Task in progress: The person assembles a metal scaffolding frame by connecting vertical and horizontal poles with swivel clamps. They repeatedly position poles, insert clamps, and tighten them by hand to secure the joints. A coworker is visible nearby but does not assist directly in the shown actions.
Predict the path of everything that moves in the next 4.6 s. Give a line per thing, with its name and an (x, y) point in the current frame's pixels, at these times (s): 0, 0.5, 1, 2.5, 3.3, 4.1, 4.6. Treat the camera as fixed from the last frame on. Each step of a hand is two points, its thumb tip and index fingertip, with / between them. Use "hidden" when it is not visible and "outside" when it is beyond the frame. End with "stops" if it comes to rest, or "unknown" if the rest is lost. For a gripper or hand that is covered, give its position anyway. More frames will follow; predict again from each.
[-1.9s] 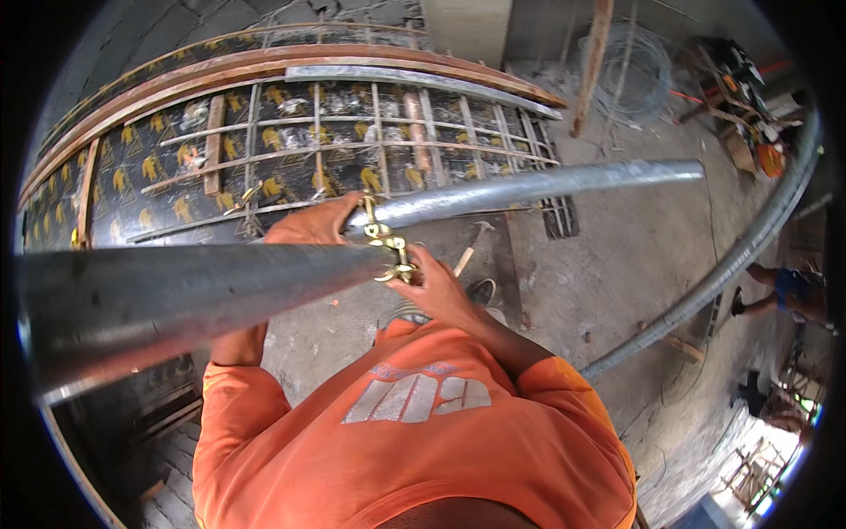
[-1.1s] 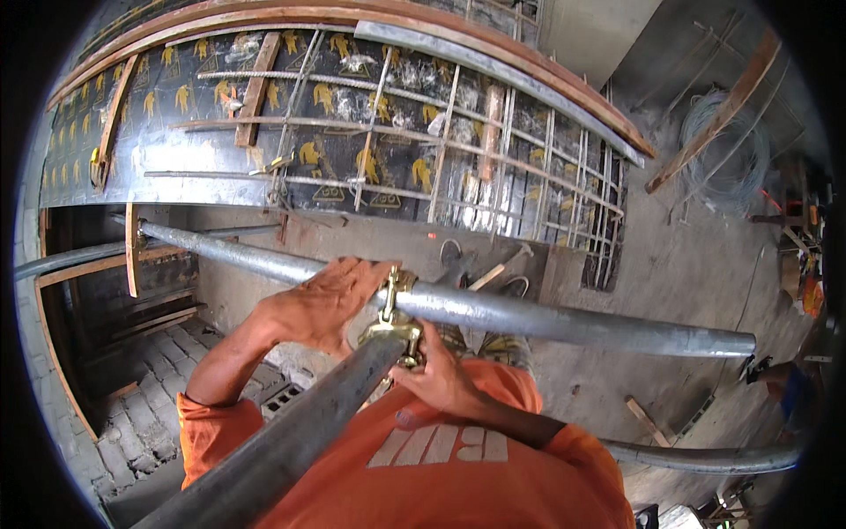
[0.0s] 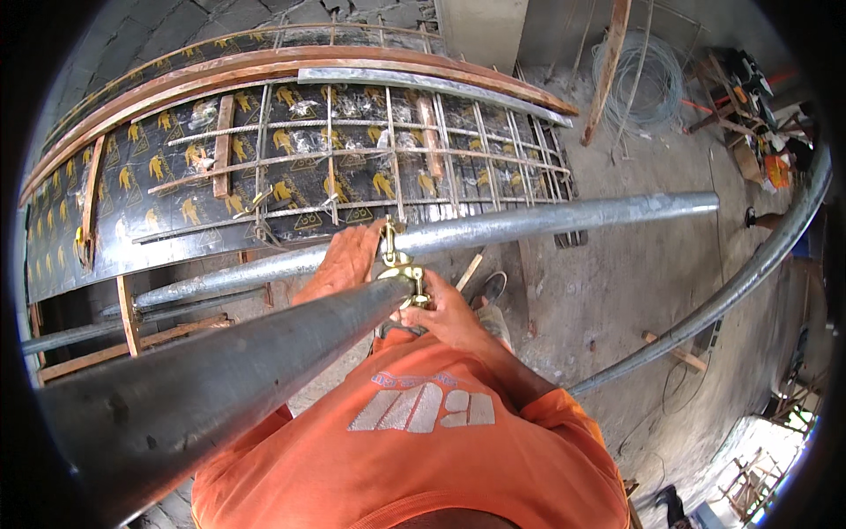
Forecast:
brass swivel clamp: (400, 268) (400, 281) (426, 277) (447, 234) (441, 253) (443, 249) (421, 254)
shorter galvanized scaffold pipe: (416, 239) (415, 252) (430, 228) (333, 229) (309, 234) (309, 233) (332, 240)
long steel scaffold pole: (211, 384) (284, 447) (288, 91) (650, 127) (576, 90) (569, 104) (557, 56)
left hand: (382, 271)/(380, 221) (375, 290)/(374, 232) (399, 305)/(406, 230) (436, 285)/(434, 210) (431, 282)/(423, 208) (435, 281)/(422, 202) (417, 290)/(408, 216)
right hand: (402, 312)/(404, 278) (399, 326)/(409, 284) (421, 292)/(436, 288) (462, 273)/(456, 271) (467, 266)/(453, 271) (472, 265)/(449, 266) (458, 277)/(437, 284)

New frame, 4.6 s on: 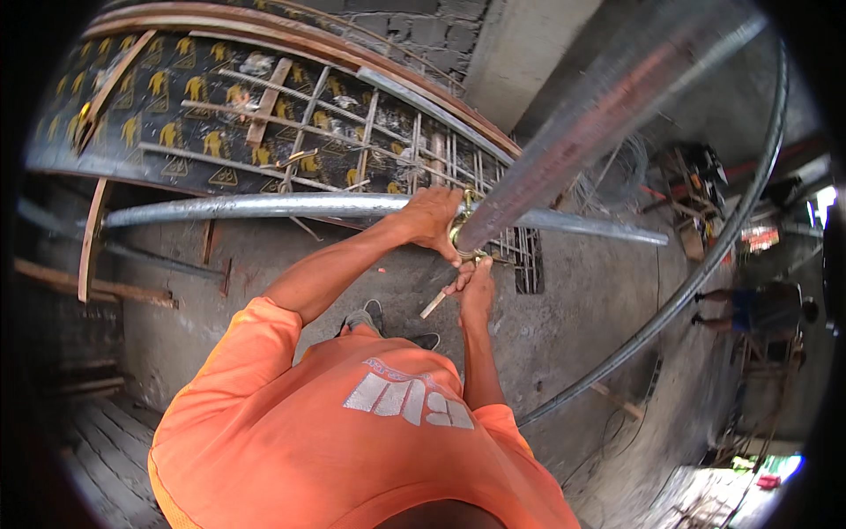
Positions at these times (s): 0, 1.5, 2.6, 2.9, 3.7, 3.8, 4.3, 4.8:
brass swivel clamp: (460, 235) hidden (447, 249) (449, 250) (460, 243) (462, 242) (452, 242) (450, 245)
shorter galvanized scaffold pipe: (383, 205) (148, 238) (358, 204) (354, 207) (408, 220) stops
long steel scaffold pole: (595, 119) hidden (402, 12) (462, 81) (669, 193) (669, 190) (602, 143) (585, 143)
left hand: (452, 264)/(458, 202) (457, 247)/(452, 204) (443, 266)/(445, 236) (439, 248)/(446, 218) (476, 219)/(458, 206) (477, 219)/(460, 212) (472, 214)/(460, 204) (469, 213)/(465, 204)
right hand: (487, 260)/(463, 267) (425, 230)/(409, 237) (455, 250)/(440, 268) (475, 254)/(450, 269) (475, 269)/(480, 277) (471, 271)/(481, 275) (473, 267)/(465, 269) (469, 267)/(467, 268)

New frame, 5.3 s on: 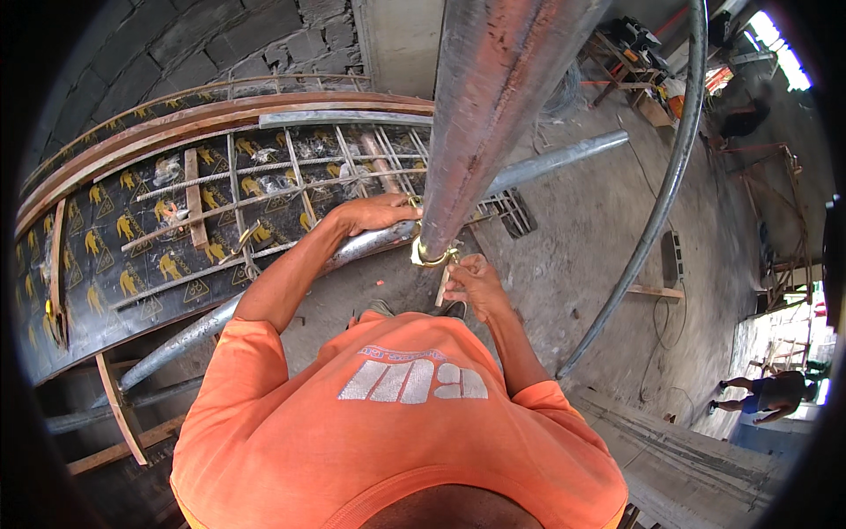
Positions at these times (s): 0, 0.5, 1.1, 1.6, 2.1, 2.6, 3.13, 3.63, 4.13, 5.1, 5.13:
brass swivel clamp: (422, 247) (421, 246) (420, 251) (423, 243) (443, 249) (446, 252) (449, 255) (449, 261) (440, 257) (428, 248) (428, 247)
shorter galvanized scaffold pipe: (374, 241) (371, 243) (371, 242) (371, 243) (395, 242) (394, 256) (400, 265) (384, 272) (439, 233) (494, 201) (494, 201)
long steel scaffold pole: (489, 93) (481, 84) (453, 85) (546, 89) (695, 273) (656, 319) (662, 324) (679, 299) (596, 170) (498, 108) (499, 107)
left hand: (420, 213)/(406, 200) (422, 214)/(412, 205) (423, 220)/(416, 206) (426, 221)/(412, 202) (420, 214)/(434, 223) (423, 221)/(437, 224) (425, 228)/(441, 222) (428, 258)/(437, 231) (427, 288)/(419, 219) (431, 274)/(410, 209) (430, 276)/(411, 208)
right hand: (454, 259)/(448, 262) (449, 260)/(451, 261) (454, 258)/(447, 265) (454, 259)/(449, 264) (480, 285)/(467, 282) (477, 279)/(468, 278) (474, 284)/(471, 281) (477, 279)/(472, 274) (471, 274)/(458, 275) (456, 261)/(451, 264) (458, 261)/(452, 264)

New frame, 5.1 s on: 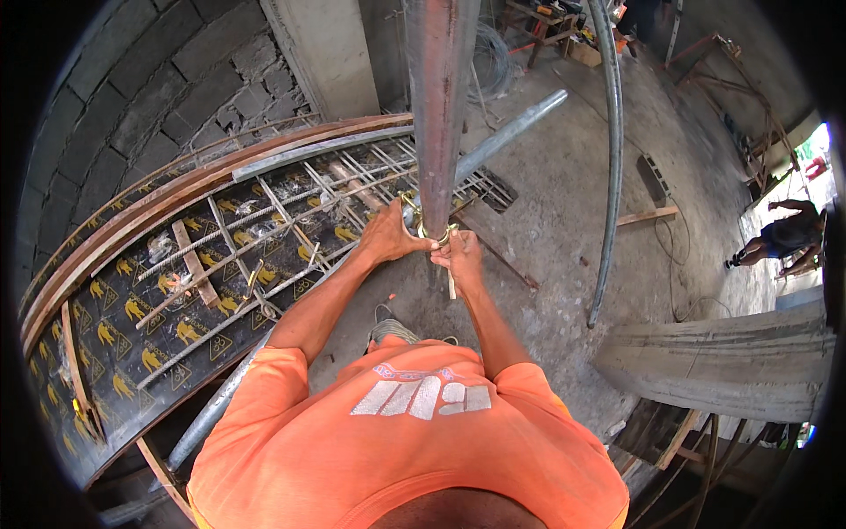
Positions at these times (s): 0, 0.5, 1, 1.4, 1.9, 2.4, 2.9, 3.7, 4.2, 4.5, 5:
brass swivel clamp: (423, 227) (427, 231) (418, 226) (421, 229) (420, 235) (421, 234) (449, 203) (433, 201) (433, 220) (429, 221) (438, 210)
shorter galvanized scaffold pipe: (465, 165) (351, 265) (355, 255) (350, 258) (448, 180) (454, 177) (332, 299) (319, 293) (350, 272) (351, 267) (338, 278)
long steel scaffold pole: (440, 86) (437, 80) (405, 58) (407, 65) (387, 49) (405, 49) (538, 97) (500, 69) (537, 53) (529, 36) (517, 77)
left hand: (433, 251)/(395, 200) (432, 255)/(397, 203) (428, 254)/(393, 198) (427, 254)/(395, 199) (429, 254)/(399, 203) (419, 240)/(398, 202) (455, 228)/(432, 199) (448, 232)/(412, 193) (436, 251)/(410, 203) (433, 259)/(400, 202) (456, 248)/(402, 191)
right hand: (454, 230)/(449, 237) (463, 224)/(448, 249) (452, 229)/(451, 240) (454, 229)/(451, 241) (448, 224)/(449, 231) (448, 225)/(439, 234) (478, 204)/(465, 222) (467, 205)/(453, 224) (467, 223)/(456, 232) (461, 223)/(448, 232) (468, 212)/(456, 220)

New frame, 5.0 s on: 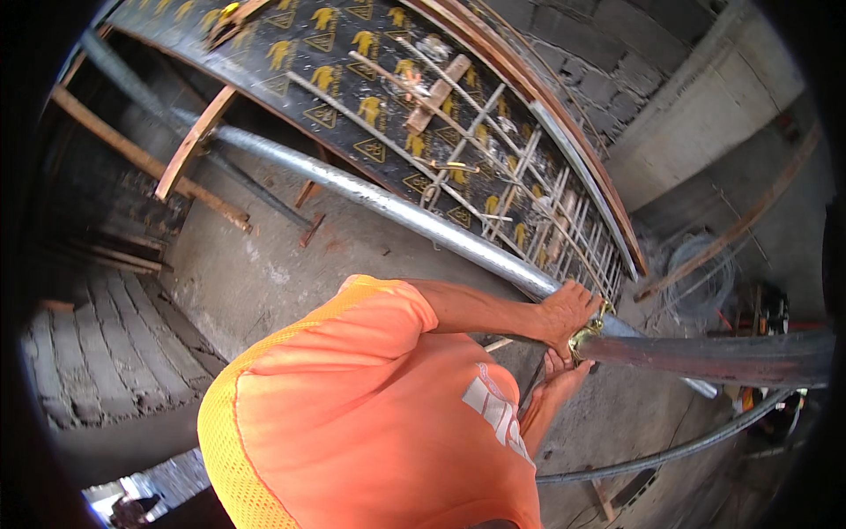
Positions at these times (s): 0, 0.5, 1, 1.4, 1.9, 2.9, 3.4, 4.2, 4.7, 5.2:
brass swivel clamp: (587, 333) (585, 328) (579, 324) (572, 331) (574, 335) (576, 327) (579, 324) (570, 328) stops
shorter galvanized scaffold pipe: (496, 259) (486, 248) (529, 282) (545, 294) (546, 293) (551, 293) (559, 292) (534, 272) stops
long steel scaffold pole: (714, 360) (708, 334) (750, 337) (710, 398) (697, 415) (696, 359) (700, 334) (696, 286) (693, 192) (698, 209)
left hand: (560, 362)/(596, 294) (562, 346)/(596, 290) (577, 331)/(585, 289) (610, 298)/(583, 305) (605, 324)/(580, 324) (604, 291)/(584, 310) (609, 288)/(600, 302) (556, 348)/(606, 309) (564, 343)/(594, 310) (559, 342)/(593, 306)
right hand: (593, 361)/(580, 349) (595, 353)/(581, 346) (582, 356)/(567, 345) (580, 363)/(567, 350) (583, 363)/(571, 350) (584, 366)/(569, 358) (585, 361)/(572, 356) (587, 357)/(559, 356) (584, 344)/(570, 343) (585, 346)/(565, 343)

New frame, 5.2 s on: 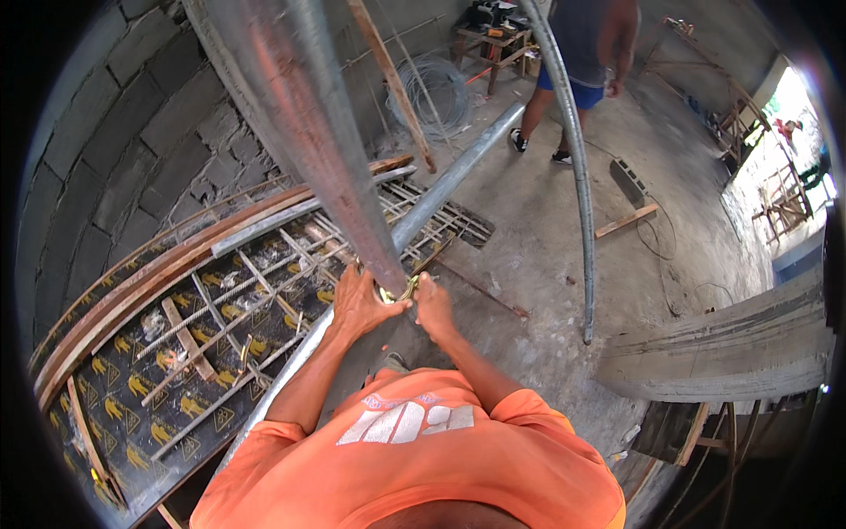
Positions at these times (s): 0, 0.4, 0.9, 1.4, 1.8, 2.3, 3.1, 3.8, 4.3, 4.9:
brass swivel clamp: (394, 292) (393, 292) (394, 292) (391, 294) (398, 288) (401, 276) (407, 262) (393, 280) (399, 286) (400, 286)
shorter galvanized scaffold pipe: (325, 323) (325, 321) (325, 320) (322, 323) (325, 317) (328, 329) (319, 361) (334, 322) (320, 324) (320, 323)
long steel scaffold pole: (311, 126) (294, 110) (265, 110) (282, 117) (265, 86) (455, 75) (469, 136) (462, 103) (264, 173) (240, 187)
left hand: (405, 307)/(379, 264) (405, 306)/(379, 266) (403, 309)/(380, 270) (402, 306)/(379, 269) (402, 305)/(376, 265) (413, 299)/(379, 242) (437, 294)/(390, 234) (415, 304)/(378, 248) (400, 307)/(373, 265) (396, 309)/(365, 252)
right hand: (421, 276)/(417, 292) (415, 280)/(419, 292) (414, 280)/(419, 288) (417, 278)/(417, 290) (419, 272)/(411, 295) (416, 288)/(425, 268) (463, 300)/(462, 292) (557, 436)/(560, 435) (555, 471)/(558, 470) (499, 319)/(498, 318)

